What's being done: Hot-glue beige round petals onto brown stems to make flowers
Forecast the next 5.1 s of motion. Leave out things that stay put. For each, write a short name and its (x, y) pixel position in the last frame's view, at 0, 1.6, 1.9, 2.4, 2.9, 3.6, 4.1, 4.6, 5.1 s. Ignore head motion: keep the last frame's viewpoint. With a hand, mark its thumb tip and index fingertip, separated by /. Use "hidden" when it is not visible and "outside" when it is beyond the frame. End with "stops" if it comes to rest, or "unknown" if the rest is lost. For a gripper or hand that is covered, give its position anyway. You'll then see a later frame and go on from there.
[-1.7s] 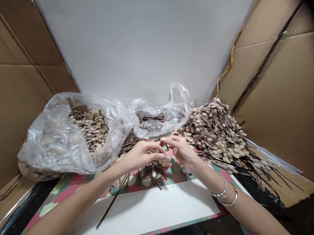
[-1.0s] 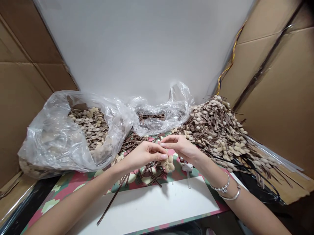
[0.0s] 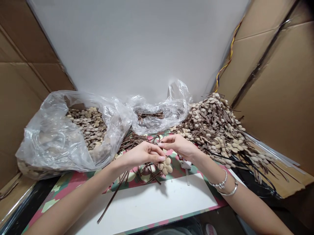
beige round-petal flower: (166, 166) (147, 189) (150, 156) (151, 159) stops
folded brown stem: (162, 149) (167, 148) (167, 148) (163, 153) (163, 157) (165, 158) (164, 160) stops
left hand: (166, 160)/(167, 161) (145, 175)/(148, 180) (153, 151)/(153, 151) (161, 149)/(161, 152) (167, 156)/(169, 165) (172, 167)/(172, 172) (173, 167)/(165, 175) (173, 168)/(169, 174) (171, 165)/(167, 173)
right hand: (161, 146)/(160, 147) (165, 136)/(166, 141) (165, 137)/(166, 141) (162, 142)/(162, 146) (161, 143)/(161, 144) (162, 143)/(166, 151) (163, 150)/(163, 150) (163, 149)/(164, 153) (162, 151)/(164, 154)

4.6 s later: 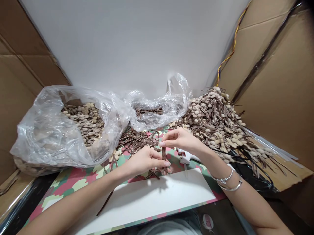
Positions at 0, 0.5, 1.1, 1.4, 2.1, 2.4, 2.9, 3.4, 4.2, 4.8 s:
beige round-petal flower: (149, 154) (149, 154) (149, 154) (149, 154) (149, 154) (149, 154) (149, 154) (148, 152) (147, 138) (152, 142)
folded brown stem: (164, 157) (163, 158) (164, 159) (165, 157) (163, 160) (161, 156) (159, 148) (167, 148) (167, 155) (164, 158)
left hand: (171, 164)/(168, 170) (170, 161)/(165, 169) (168, 161)/(165, 163) (170, 166)/(167, 169) (167, 154)/(165, 160) (164, 149)/(164, 154) (157, 146)/(161, 147) (150, 148)/(150, 149) (147, 133)/(146, 136) (151, 138)/(151, 141)
right hand: (161, 145)/(162, 149) (160, 147)/(163, 150) (160, 144)/(163, 148) (161, 142)/(163, 146) (160, 147)/(162, 148) (161, 146)/(159, 147) (160, 138)/(158, 139) (164, 140)/(164, 142) (161, 147)/(160, 149) (159, 147)/(161, 143)

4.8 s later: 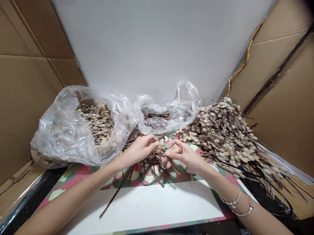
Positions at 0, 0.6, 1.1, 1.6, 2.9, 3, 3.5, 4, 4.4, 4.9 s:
beige round-petal flower: (160, 147) (162, 148) (163, 147) (163, 146) (165, 147) (165, 146) (166, 148) (166, 149) (169, 153) (173, 152)
folded brown stem: (172, 164) (171, 165) (171, 164) (172, 163) (168, 160) (168, 161) (170, 162) (171, 164) (163, 166) (171, 166)
left hand: (160, 143)/(159, 146) (162, 144)/(161, 147) (164, 148)/(163, 143) (164, 148)/(165, 146) (166, 149)/(167, 145) (166, 149)/(167, 145) (167, 150)/(168, 147) (167, 151)/(169, 152) (168, 148)/(166, 143) (162, 139)/(167, 146)
right hand: (167, 153)/(169, 149) (166, 153)/(172, 149) (166, 153)/(173, 150) (167, 154)/(172, 151) (172, 152)/(173, 157) (172, 152)/(171, 152) (169, 154)/(168, 151) (169, 152)/(170, 153) (172, 154)/(164, 143) (177, 150)/(178, 148)

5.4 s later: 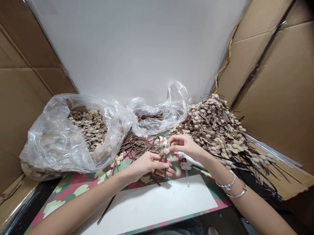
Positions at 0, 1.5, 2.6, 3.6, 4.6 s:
white hot glue gun: (185, 162) (185, 162) (208, 159) (180, 153) (183, 153)
beige round-petal flower: hidden hidden (135, 145) (146, 146) (148, 145)
left hand: (170, 166)/(173, 168) (96, 134)/(96, 130) (137, 138)/(138, 141) (145, 139)/(150, 144) (144, 139)/(151, 147)
right hand: (169, 150)/(170, 147) (200, 162)/(193, 157) (203, 181)/(193, 164) (176, 163)/(177, 168) (177, 163)/(180, 169)

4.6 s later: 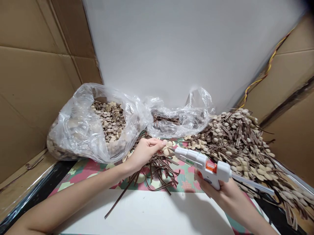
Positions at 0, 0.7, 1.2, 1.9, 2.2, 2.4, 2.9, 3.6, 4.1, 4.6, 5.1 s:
white hot glue gun: (206, 166) (209, 168) (211, 171) (209, 167) (211, 167) (212, 168) (214, 169) (210, 167) (195, 171) (195, 174) (195, 174)
beige round-petal flower: (168, 148) (169, 148) (169, 147) (169, 148) (169, 147) (168, 147) (169, 147) (169, 145) (162, 141) (156, 133) (155, 139)
left hand: (166, 142)/(170, 152) (167, 143)/(171, 150) (167, 143)/(171, 149) (167, 143)/(170, 155) (167, 143)/(169, 153) (167, 142)/(170, 151) (166, 143)/(170, 151) (167, 141)/(172, 150) (161, 136)/(164, 140) (157, 132)/(158, 133) (153, 139)/(154, 140)
right hand: (198, 176)/(200, 183) (201, 180)/(201, 186) (203, 181)/(201, 185) (202, 177)/(203, 185) (203, 179)/(204, 186) (204, 178)/(203, 184) (205, 180)/(208, 189) (205, 180)/(209, 190) (201, 176)/(200, 170) (171, 148)/(165, 148) (163, 141)/(157, 140)

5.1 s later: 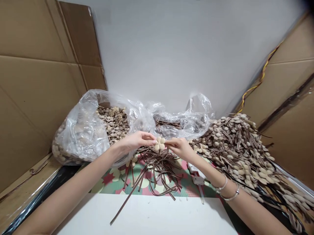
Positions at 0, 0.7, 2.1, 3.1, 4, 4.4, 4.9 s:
beige round-petal flower: (160, 143) (181, 167) (182, 174) (187, 181) (186, 176) (185, 172) (176, 155)
folded brown stem: (165, 146) (174, 153) (175, 163) (179, 164) (178, 163) (178, 160) (196, 169)
left hand: (158, 143)/(159, 144) (178, 164)/(179, 166) (180, 172)/(181, 173) (183, 177)/(184, 178) (182, 173)/(183, 174) (181, 170)/(182, 171) (176, 155)/(173, 157)
right hand: (166, 145)/(161, 144) (175, 154)/(173, 152) (176, 162)/(175, 163) (180, 160)/(179, 162) (181, 162)/(181, 170) (177, 160)/(179, 166) (193, 162)/(192, 168)

